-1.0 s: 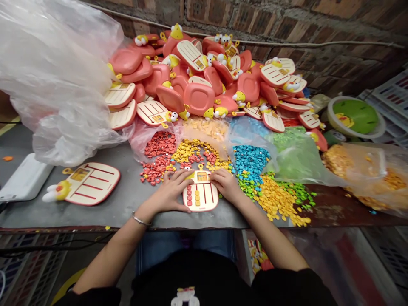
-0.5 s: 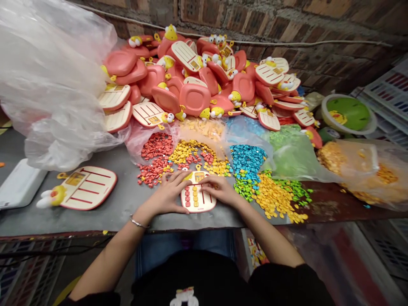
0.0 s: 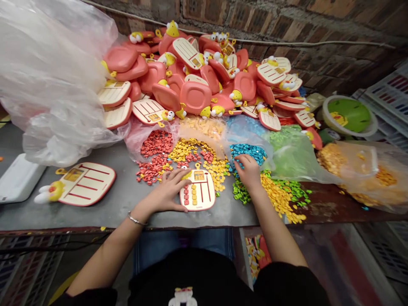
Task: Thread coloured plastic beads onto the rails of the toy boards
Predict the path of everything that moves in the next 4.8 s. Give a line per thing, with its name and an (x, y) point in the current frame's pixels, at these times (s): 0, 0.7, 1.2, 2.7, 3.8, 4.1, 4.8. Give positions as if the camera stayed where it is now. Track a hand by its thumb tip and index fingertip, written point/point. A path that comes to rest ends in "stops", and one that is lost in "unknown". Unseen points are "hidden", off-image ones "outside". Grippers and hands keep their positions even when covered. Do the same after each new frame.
blue plastic bead: (236, 161) (217, 179) (201, 194) (202, 200) stops
right hand: (232, 161)/(230, 161) (207, 181)/(206, 185) (201, 196)/(201, 199) (206, 181)/(204, 184) (201, 188)/(195, 189) (228, 167)/(225, 168) (239, 160)/(237, 159)

